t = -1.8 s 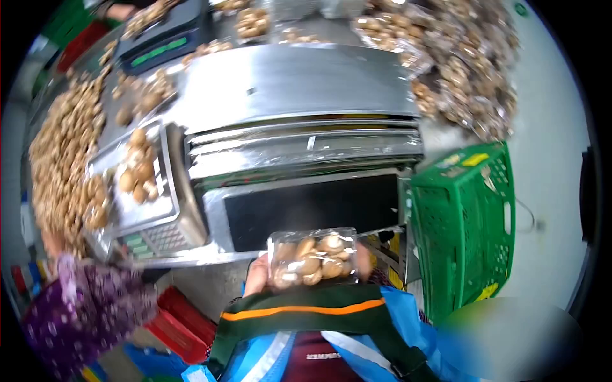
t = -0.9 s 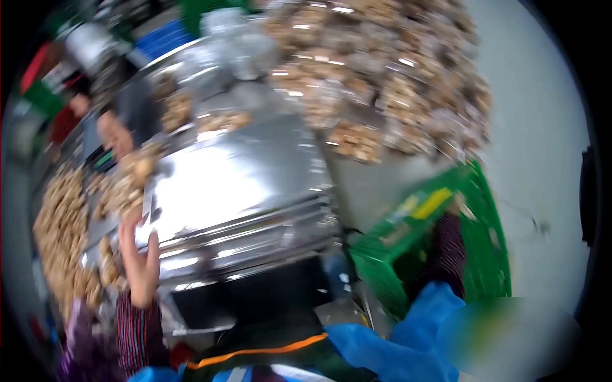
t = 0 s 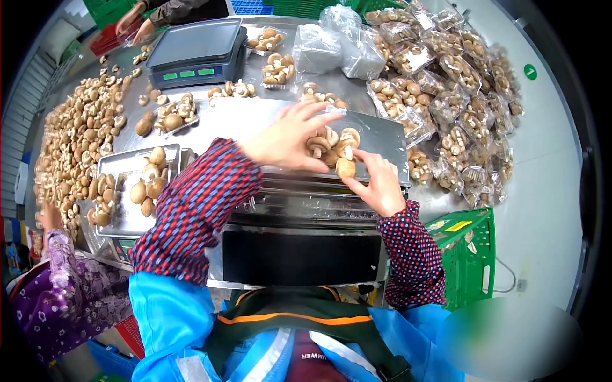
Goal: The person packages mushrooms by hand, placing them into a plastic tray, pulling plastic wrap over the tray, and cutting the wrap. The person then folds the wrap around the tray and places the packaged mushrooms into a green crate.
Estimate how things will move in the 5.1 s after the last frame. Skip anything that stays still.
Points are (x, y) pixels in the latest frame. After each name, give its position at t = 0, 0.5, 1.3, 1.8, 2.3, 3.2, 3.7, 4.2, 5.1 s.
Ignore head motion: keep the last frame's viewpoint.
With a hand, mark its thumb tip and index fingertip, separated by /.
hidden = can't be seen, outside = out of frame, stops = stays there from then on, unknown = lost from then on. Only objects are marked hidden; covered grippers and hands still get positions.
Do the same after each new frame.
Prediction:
clear tray of mushrooms: (332, 149) (323, 149) (326, 147) (326, 147) (336, 185) (306, 305) (370, 326) (447, 262) (454, 262)
clear tray of mushrooms: (149, 181) (149, 181) (149, 181) (149, 181) (149, 181) (149, 181) (149, 181) (306, 134) (325, 149)
clear plastic wrap: (311, 205) (311, 205) (307, 219) (322, 144) (316, 167) (306, 206) (306, 206) (306, 206) (304, 201)
left hand: (321, 171)/(339, 118) (306, 174)/(316, 130) (229, 230)/(222, 246) (307, 96)/(311, 104) (306, 141)/(312, 146) (234, 275)/(241, 281) (382, 280)/(383, 276) (356, 128)/(354, 109) (245, 209)/(232, 202)
right hand: (351, 176)/(358, 154) (327, 178)/(342, 137) (405, 239)/(411, 250) (356, 109)/(347, 111) (394, 154)/(365, 169) (359, 293)/(354, 299) (422, 313)/(413, 298) (465, 267)/(455, 269) (387, 204)/(396, 208)

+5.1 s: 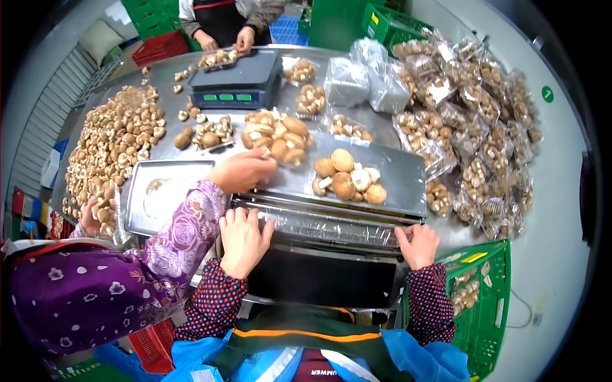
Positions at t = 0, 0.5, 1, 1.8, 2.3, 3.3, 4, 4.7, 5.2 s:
clear tray of mushrooms: (347, 179) (347, 179) (347, 179) (377, 257) (324, 274) (489, 336) (468, 316) stops
clear tray of mushrooms: (219, 60) (219, 60) (219, 60) (219, 60) (219, 60) (395, 172) (373, 188) (364, 180) (364, 180)
clear plastic wrap: (327, 227) (327, 235) (346, 165) (339, 203) (333, 226) (333, 226) (333, 226) (336, 240) (366, 164)
left hand: (270, 223)/(259, 216) (261, 233)/(251, 244) (336, 128)/(342, 125) (348, 232)/(351, 208) (274, 252)/(278, 257) (404, 194)/(421, 165) (356, 201)/(367, 170) (282, 239)/(271, 249) (364, 121)/(366, 124)
right hand: (401, 231)/(410, 235) (408, 256)/(415, 266) (379, 141)/(373, 136) (436, 244)/(407, 235) (369, 292)/(363, 299) (505, 344)/(502, 327) (497, 298)/(496, 295) (416, 249)/(422, 260) (403, 144)/(399, 141)

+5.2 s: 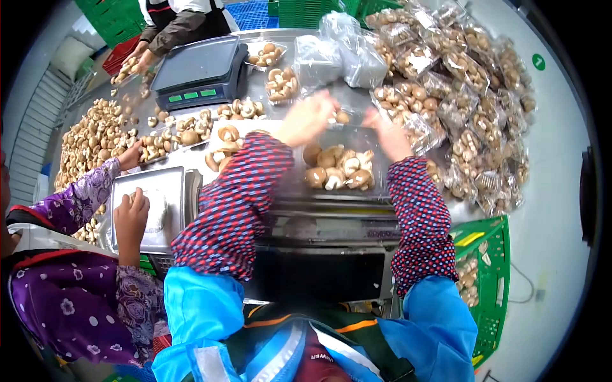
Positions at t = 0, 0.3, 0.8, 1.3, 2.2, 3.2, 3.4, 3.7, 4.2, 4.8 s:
clear tray of mushrooms: (338, 168) (337, 177) (379, 276) (328, 271) (361, 318) (503, 305) (469, 287) (445, 273) hidden hidden
clear tray of mushrooms: (228, 148) (228, 148) (228, 148) (228, 148) (228, 148) (256, 160) (246, 157) (309, 169) (334, 171) (334, 171)
clear plastic wrap: (342, 148) (322, 223) (322, 223) (322, 223) (322, 223) (322, 223) (322, 223) (322, 223) (319, 221) (330, 193)
left hand: (328, 105)/(333, 108) (335, 145)/(334, 146) (343, 262)/(328, 237) (274, 262)/(281, 260) (262, 183)/(253, 159) (212, 138)/(203, 123) (207, 141)/(207, 134) (257, 169)/(256, 153) (257, 229)/(240, 225) (255, 124)/(263, 135)
right hand: (380, 125)/(375, 121) (370, 148)/(361, 151) (449, 250)/(421, 228) (375, 275)/(368, 281) (417, 322)/(411, 322) (510, 300)/(504, 285) (488, 284)/(477, 276) (455, 271)/(449, 269) (390, 225)/(403, 226) (473, 169)/(472, 170)

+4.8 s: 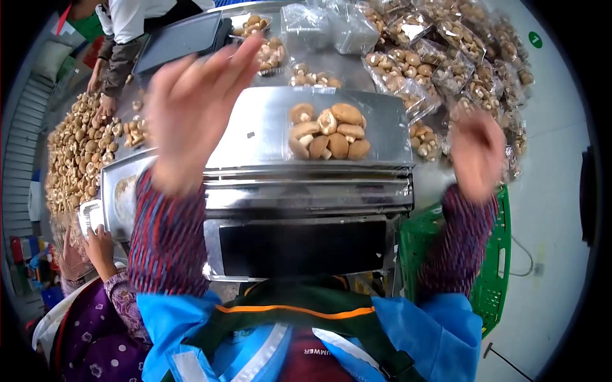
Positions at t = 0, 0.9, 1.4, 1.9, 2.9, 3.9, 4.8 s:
clear tray of mushrooms: (328, 132) (337, 262) (320, 249) (313, 305) (469, 254) hidden hidden
clear tray of mushrooms: (225, 78) (225, 78) (225, 78) (225, 78) (225, 78) (228, 59) (319, 133)
clear plastic wrap: (325, 158) (311, 186) (305, 199) stops
left hand: (239, 80)/(248, 91) (277, 217)/(296, 203) (251, 238)/(255, 248) (108, 192)/(109, 182) (290, 379)/(344, 378) (204, 49)/(199, 57) (281, 158)/(278, 116)
right hand: (478, 130)/(477, 130) (407, 237)/(385, 216) (380, 248)/(371, 260) (352, 315)/(339, 300) (479, 244)/(478, 243) (244, 36)/(240, 42) (351, 125)/(360, 111)

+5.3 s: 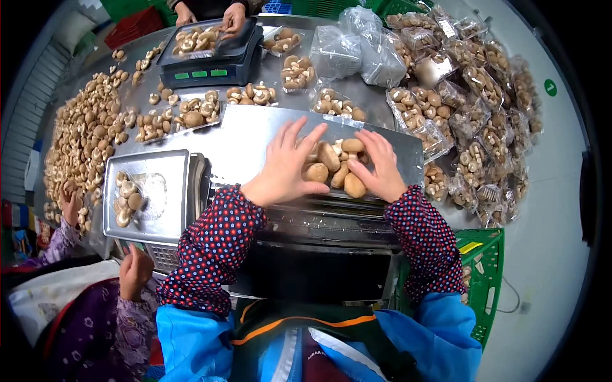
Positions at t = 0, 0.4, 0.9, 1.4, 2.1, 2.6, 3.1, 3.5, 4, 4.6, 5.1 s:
clear tray of mushrooms: (336, 166) (341, 167) (336, 171) (336, 171) (343, 174) (340, 288) (300, 309) (304, 325) (529, 202) hidden hidden
clear tray of mushrooms: (197, 41) (197, 41) (197, 41) (197, 41) (197, 41) (197, 41) (197, 41) (197, 41) (235, 114) (337, 162) (337, 156)
clear plastic wrap: (320, 227) (320, 227) (319, 223) (320, 261) (321, 223) (321, 223) (321, 223) (321, 223) (321, 223) (321, 223) (321, 231)
left hand: (326, 189)/(326, 134) (333, 188)/(334, 138) (268, 226)/(249, 222) (215, 284)/(213, 298) (340, 142)/(329, 139) (289, 280)/(300, 261) (226, 287)/(234, 290) (278, 298)/(280, 294) (294, 115)/(270, 80) (364, 199)/(358, 147) (238, 255)/(242, 250)
right hand: (353, 166)/(359, 134) (353, 197)/(362, 145) (394, 228)/(401, 232) (434, 285)/(434, 299) (378, 146)/(363, 149) (396, 269)/(376, 259) (379, 290)/(373, 302) (335, 324)/(324, 311) (529, 229)/(519, 215) (418, 186)/(419, 178) (408, 259)/(413, 269)

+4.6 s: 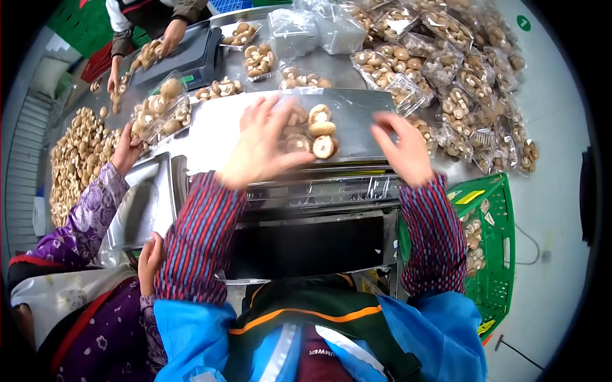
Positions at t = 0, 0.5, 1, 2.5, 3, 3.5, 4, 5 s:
clear tray of mushrooms: (306, 132) (305, 127) (305, 127) (300, 293) (350, 264) (520, 107) hidden hidden
clear tray of mushrooms: (148, 54) (148, 54) (148, 54) (148, 54) (148, 54) (317, 133) (302, 131) (302, 131)
clear plastic wrap: (320, 196) (304, 202) (309, 113) (308, 197) (308, 197) (308, 197) (304, 198) (322, 144)
left hand: (313, 151)/(296, 103) (217, 236)/(221, 231) (278, 69)/(277, 69) (241, 284)/(243, 285) (292, 214)/(292, 200) (318, 149)/(334, 116) (238, 196)/(225, 194) (290, 103)/(287, 111)
right hand: (378, 129)/(380, 122) (393, 213)/(401, 223) (328, 71)/(324, 75) (340, 281)/(341, 286) (398, 252)/(386, 243) (436, 178)/(437, 161) (366, 185)/(383, 185) (335, 105)/(328, 107)

